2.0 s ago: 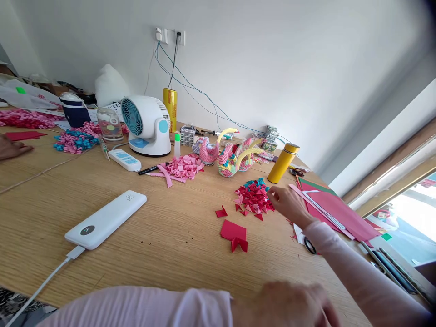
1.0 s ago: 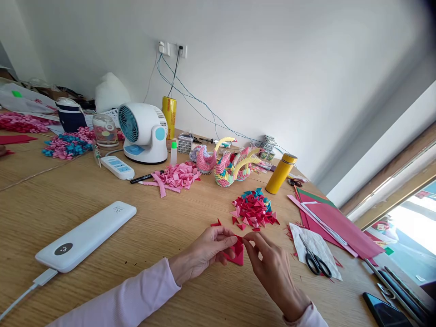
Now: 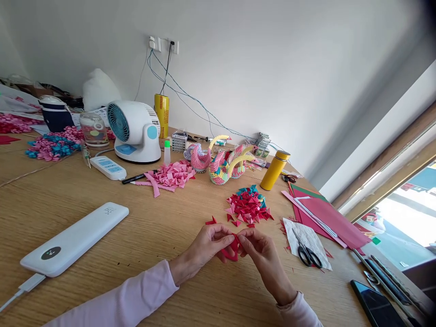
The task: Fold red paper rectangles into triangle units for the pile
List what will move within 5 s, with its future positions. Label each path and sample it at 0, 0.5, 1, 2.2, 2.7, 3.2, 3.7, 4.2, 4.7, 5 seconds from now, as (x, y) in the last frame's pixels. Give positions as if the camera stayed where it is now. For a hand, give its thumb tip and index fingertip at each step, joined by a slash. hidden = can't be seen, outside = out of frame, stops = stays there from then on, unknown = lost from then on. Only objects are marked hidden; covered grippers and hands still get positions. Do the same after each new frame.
left hand: (236, 235)/(237, 240) (234, 231)/(232, 240) (234, 240)/(232, 247) (235, 240)/(237, 249) (237, 245)/(239, 252) (234, 242)/(237, 250) (235, 241)/(236, 247) (234, 238)/(236, 244) (233, 234)/(231, 244) (233, 233)/(234, 244)
right hand: (240, 238)/(238, 241) (237, 238)/(236, 247) (235, 245)/(229, 245) (236, 240)/(232, 240) (235, 240)/(235, 245) (234, 239)/(234, 246) (236, 239)/(233, 245) (237, 240)/(231, 241) (236, 242)/(228, 240) (238, 241)/(232, 239)

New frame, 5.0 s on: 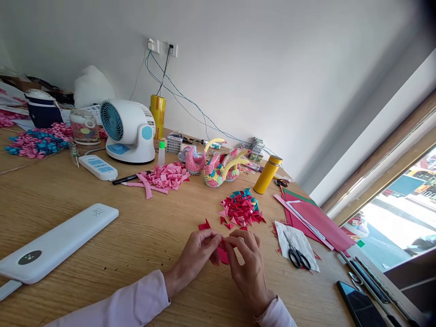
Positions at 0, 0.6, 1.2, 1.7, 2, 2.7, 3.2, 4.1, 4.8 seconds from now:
left hand: (226, 236)/(226, 246) (224, 235)/(225, 249) (226, 237)/(221, 240) (227, 242)/(226, 241) (228, 243)/(225, 242) (230, 244)/(227, 248) (230, 244)/(227, 249) (231, 251)/(225, 240) (228, 242)/(226, 249)
right hand: (231, 244)/(224, 242) (229, 242)/(232, 232) (228, 242)/(232, 231) (228, 245)/(228, 241) (228, 245)/(227, 244) (228, 247)/(228, 240) (230, 244)/(229, 235) (232, 244)/(229, 250) (230, 250)/(227, 247)

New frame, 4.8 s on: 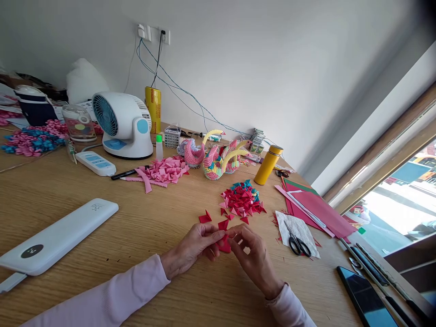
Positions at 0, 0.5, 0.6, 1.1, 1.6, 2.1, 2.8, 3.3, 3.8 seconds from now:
partly folded red paper piece: (224, 230) (226, 232) (227, 232) (223, 232) (222, 232) (221, 235) (223, 232) (226, 236) (224, 239)
left hand: (227, 231)/(225, 239) (229, 239)/(228, 243) (228, 238)/(228, 243) (231, 240)/(229, 247) (230, 240)/(229, 244) (232, 238)/(229, 238) (230, 231)/(230, 228) (229, 234)/(229, 233) (229, 230)/(227, 235)
right hand: (229, 240)/(226, 236) (231, 244)/(225, 243) (231, 244)/(226, 245) (228, 239)/(229, 238) (230, 235)/(230, 231) (230, 238)/(230, 228) (230, 231)/(228, 230) (231, 232)/(230, 230) (232, 240)/(228, 238)

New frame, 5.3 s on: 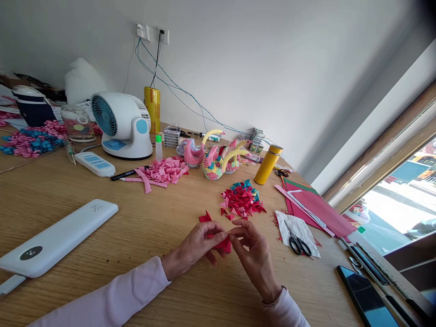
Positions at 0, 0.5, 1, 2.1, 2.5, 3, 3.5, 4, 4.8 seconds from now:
right hand: (230, 236)/(232, 223) (229, 235)/(232, 224) (230, 233)/(232, 227) (228, 232)/(227, 234) (228, 232)/(225, 238) (229, 237)/(222, 238) (231, 231)/(228, 232) (225, 236)/(225, 241) (225, 235)/(225, 245)

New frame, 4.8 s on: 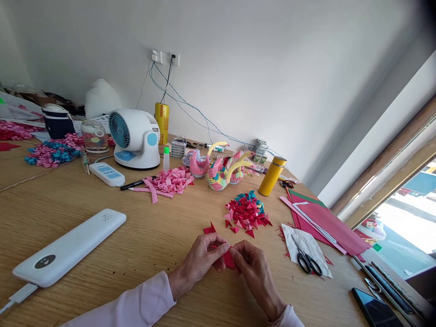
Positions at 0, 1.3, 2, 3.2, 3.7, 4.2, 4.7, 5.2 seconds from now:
partly folded red paper piece: (228, 253) (228, 247) (229, 246) (226, 249) (226, 250) (225, 247) (226, 244) (227, 248)
left hand: (233, 244)/(229, 253) (232, 247)/(229, 247) (232, 243)/(230, 241) (226, 247)/(234, 252) (229, 249)/(237, 253) (228, 247)/(237, 248) (226, 244)/(227, 244) (229, 251)/(227, 249)
right hand: (231, 249)/(231, 260) (232, 247)/(230, 249) (232, 246)/(230, 254) (230, 250)/(227, 255) (231, 249)/(225, 251) (230, 247)/(225, 253) (230, 248)/(232, 244) (232, 247)/(232, 244)

